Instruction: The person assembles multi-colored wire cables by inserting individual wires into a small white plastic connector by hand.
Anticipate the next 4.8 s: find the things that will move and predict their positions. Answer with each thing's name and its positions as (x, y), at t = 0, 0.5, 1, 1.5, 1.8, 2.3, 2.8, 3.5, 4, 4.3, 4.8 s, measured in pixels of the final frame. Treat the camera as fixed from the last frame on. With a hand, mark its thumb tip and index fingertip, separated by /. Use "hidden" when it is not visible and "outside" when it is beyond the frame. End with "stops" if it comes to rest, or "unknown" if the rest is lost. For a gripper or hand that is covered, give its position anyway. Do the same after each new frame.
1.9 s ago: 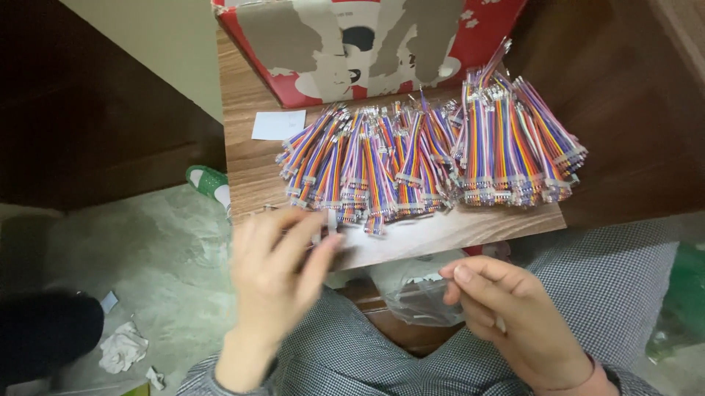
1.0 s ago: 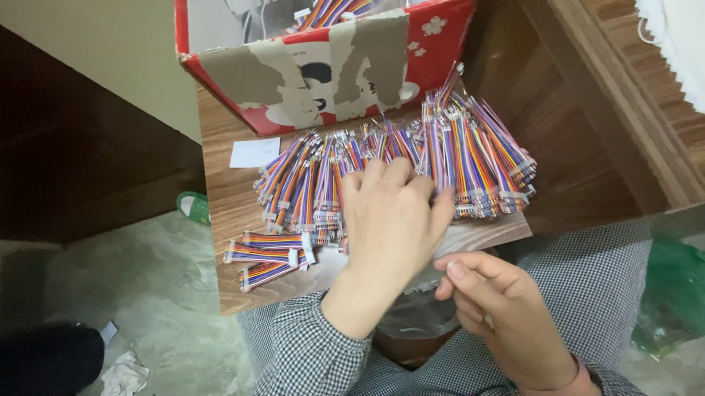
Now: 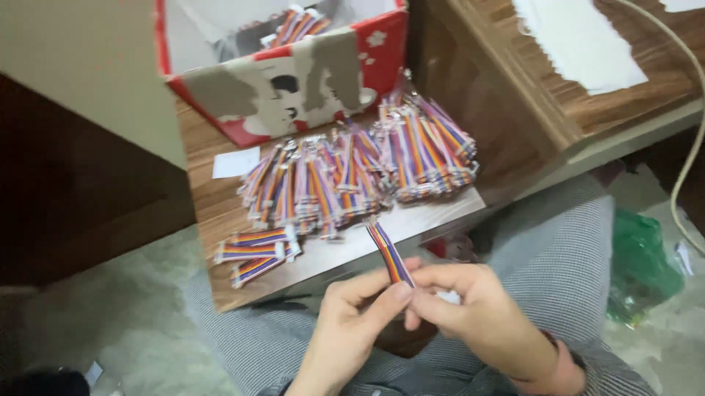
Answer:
multicolored wire cable: (391, 259) (383, 291) (393, 347) (394, 359) (386, 352) (386, 294) (385, 298) (376, 304) (382, 302) stops
handful of white plastic connectors: (446, 297) (440, 322) (473, 298) (447, 305) (443, 298) (429, 282) (426, 291) (431, 290) (432, 281) stops
left hand: (405, 294)/(421, 267) (384, 291)/(401, 276) (409, 328)/(424, 323) (413, 338)/(424, 349) (408, 328)/(411, 345) (393, 300)/(404, 302) (392, 305)/(401, 308) (385, 310)/(394, 316) (384, 302)/(385, 318) stops
right hand: (415, 298)/(400, 304) (406, 326)/(403, 338) (435, 291)/(411, 294) (411, 309)/(400, 316) (408, 304)/(397, 308) (420, 254)/(392, 241) (413, 256)/(395, 257) (408, 298)/(393, 296) (415, 295)/(400, 291) (414, 294)/(400, 290) (410, 302)/(400, 293)

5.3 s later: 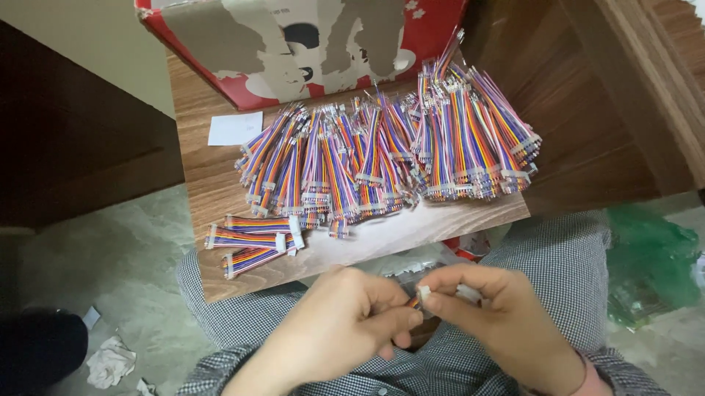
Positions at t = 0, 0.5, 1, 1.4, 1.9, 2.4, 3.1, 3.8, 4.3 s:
small bunch of multicolored cables: (262, 238) (262, 238) (262, 238) (262, 238) (274, 270) outside outside stops
multicolored wire cable: (408, 304) (403, 302) (397, 297) (235, 237) hidden hidden hidden hidden hidden
multicolored wire cable: hidden hidden hidden hidden hidden hidden hidden (556, 162) (503, 177)
handful of white plastic connectors: (468, 294) (463, 294) (454, 299) (470, 273) (463, 271) hidden hidden (549, 258) (540, 271)
small white plastic connector: (424, 294) (418, 295) (410, 295) (259, 239) hidden hidden hidden hidden hidden
left hand: (410, 321)/(402, 346) (393, 311)/(389, 342) (388, 308)/(382, 330) (254, 255)/(248, 245) (309, 277)/(267, 248) outside (526, 168)/(530, 146) (508, 185)/(547, 138) (491, 187)/(520, 166)
right hand: (433, 306)/(421, 293) (426, 305)/(415, 297) (415, 308)/(403, 294) (442, 270)/(426, 264) (440, 269)/(419, 265) (453, 269)/(434, 265) (489, 256)/(465, 252) (583, 190)/(510, 202) (529, 221)/(513, 244)

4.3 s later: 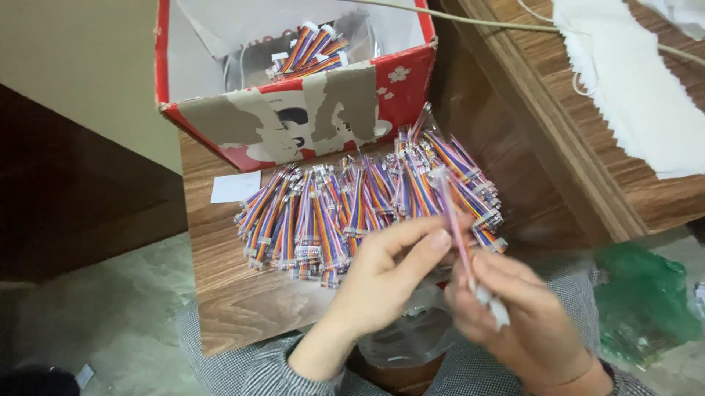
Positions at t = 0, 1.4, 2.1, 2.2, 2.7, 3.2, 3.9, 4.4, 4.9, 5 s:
multicolored wire cable: (455, 229) (407, 273) (388, 304) (381, 317) (404, 313) (406, 351) (390, 358) (393, 352) stops
handful of white plastic connectors: (492, 307) hidden hidden hidden (462, 300) (441, 340) (461, 369) (469, 362) (446, 326) (446, 327)
small white plastic connector: hidden hidden hidden hidden hidden (410, 316) (408, 343) (415, 342) stops
left hand: (442, 240)/(466, 220) (407, 293)/(425, 274) (364, 276)/(392, 268) (375, 292)/(396, 292) (413, 321)/(417, 329) (410, 362)/(424, 359) (400, 376)/(403, 388) (394, 361)/(393, 378) (389, 353)/(386, 371) (390, 355)/(388, 373)
right hand: (482, 263)/(469, 284) (435, 319)/(419, 324) (419, 354)/(408, 356) (439, 345)/(414, 333) (421, 302)/(408, 303) (425, 323)/(396, 293) (424, 351)/(405, 341) (425, 342)/(410, 336) (425, 342)/(410, 329) (426, 338)/(412, 329)

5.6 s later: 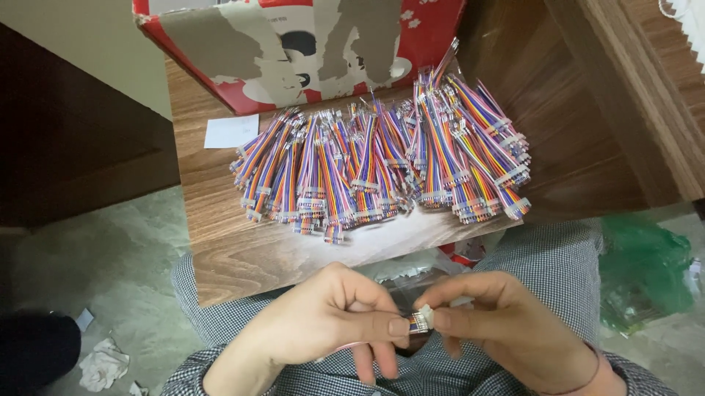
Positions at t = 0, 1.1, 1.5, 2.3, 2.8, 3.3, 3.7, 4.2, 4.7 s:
multicolored wire cable: (401, 327) (403, 308) (402, 305) (399, 304) (394, 306) (400, 304) (401, 308) (394, 299) (296, 258)
handful of white plastic connectors: (462, 301) (464, 296) (458, 298) (456, 298) (456, 294) (457, 294) (454, 294) (453, 287) hidden
small white plastic connector: (426, 316) (423, 297) (420, 302) (417, 303) (418, 303) (419, 300) (418, 304) (416, 295) (318, 255)
left hand: (401, 331)/(402, 347) (410, 324)/(405, 342) (395, 316)/(385, 347) (393, 315)/(390, 334) (387, 302)/(379, 310) (394, 293)/(383, 296) (395, 298)/(383, 299) (399, 311)/(388, 318) (310, 270)/(306, 260)
right hand: (438, 320)/(421, 306) (432, 311)/(424, 297) (426, 315)/(416, 302) (426, 311)/(415, 300) (428, 306)/(417, 296) (427, 305)/(416, 293) (424, 304)/(414, 300) (425, 300)/(413, 286) (420, 277)/(396, 275)

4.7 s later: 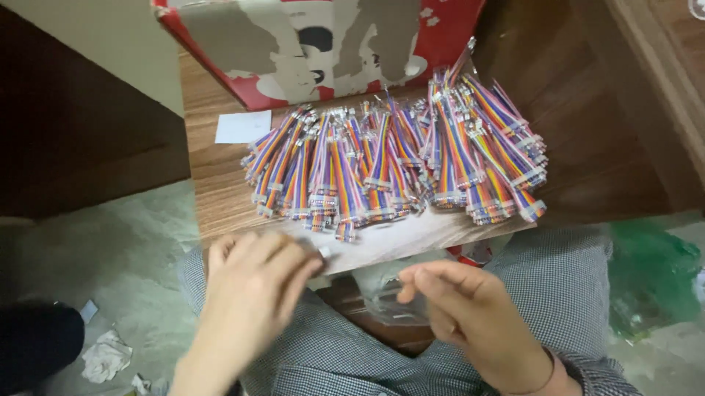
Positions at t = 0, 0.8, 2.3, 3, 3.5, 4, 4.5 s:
multicolored wire cable: (303, 255) (273, 245) stops
multicolored wire cable: hidden hidden (390, 289) (417, 295) (409, 307) (410, 333) (409, 327)
handful of white plastic connectors: hidden hidden hidden (475, 313) (447, 293) (439, 294) (449, 310)
small white plastic connector: (325, 253) hidden (309, 241) stops
left hand: (316, 268)/(312, 258) (363, 151)/(348, 161) (379, 257)/(405, 247) (419, 306)/(428, 318) (411, 319)/(423, 322) (418, 345)/(430, 343) (415, 339)/(429, 336)
right hand: (425, 278)/(402, 275) (435, 269)/(408, 265) (434, 332)/(408, 322) (459, 264)/(436, 271) (454, 287)/(419, 258) (433, 311)/(405, 271) (440, 335)/(408, 307)

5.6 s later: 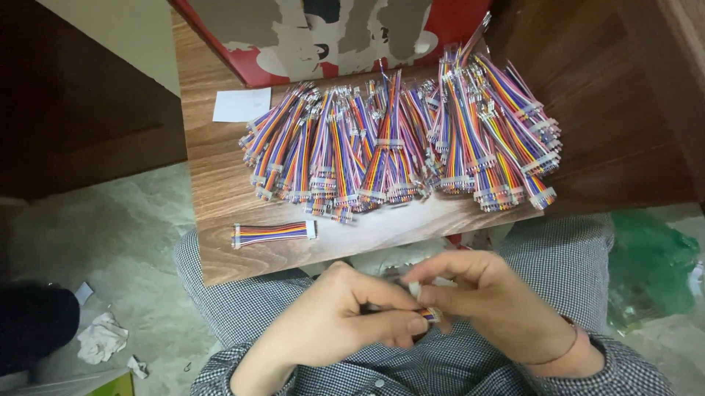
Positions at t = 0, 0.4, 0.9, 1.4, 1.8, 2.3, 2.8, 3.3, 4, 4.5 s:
multicolored wire cable: (408, 319) (386, 311) (394, 307) (392, 308) (390, 311) (396, 304) (397, 304) (402, 295) (400, 288) (397, 276)
handful of white plastic connectors: (443, 283) hidden hidden hidden hidden hidden (464, 290) (459, 284) (455, 288) (459, 274)
small white plastic connector: (415, 289) (425, 293) (423, 295) (423, 294) (423, 297) (423, 294) (420, 299) (421, 284) (417, 288) (424, 271)
left hand: (416, 326)/(422, 332) (401, 310)/(399, 330) (401, 314)/(394, 332) (400, 313)/(392, 332) (400, 314)/(395, 334) (399, 314)/(394, 330) (399, 314)/(392, 334) (399, 305)/(405, 327) (389, 293)/(381, 308) (401, 292)/(393, 275)
right hand: (421, 296)/(408, 283) (437, 296)/(418, 278) (436, 301)/(418, 280) (435, 299)/(415, 279) (435, 297)/(418, 281) (438, 296)/(418, 280) (430, 308)/(416, 294) (430, 293)/(415, 276) (421, 297)/(409, 279) (431, 277)/(419, 262)

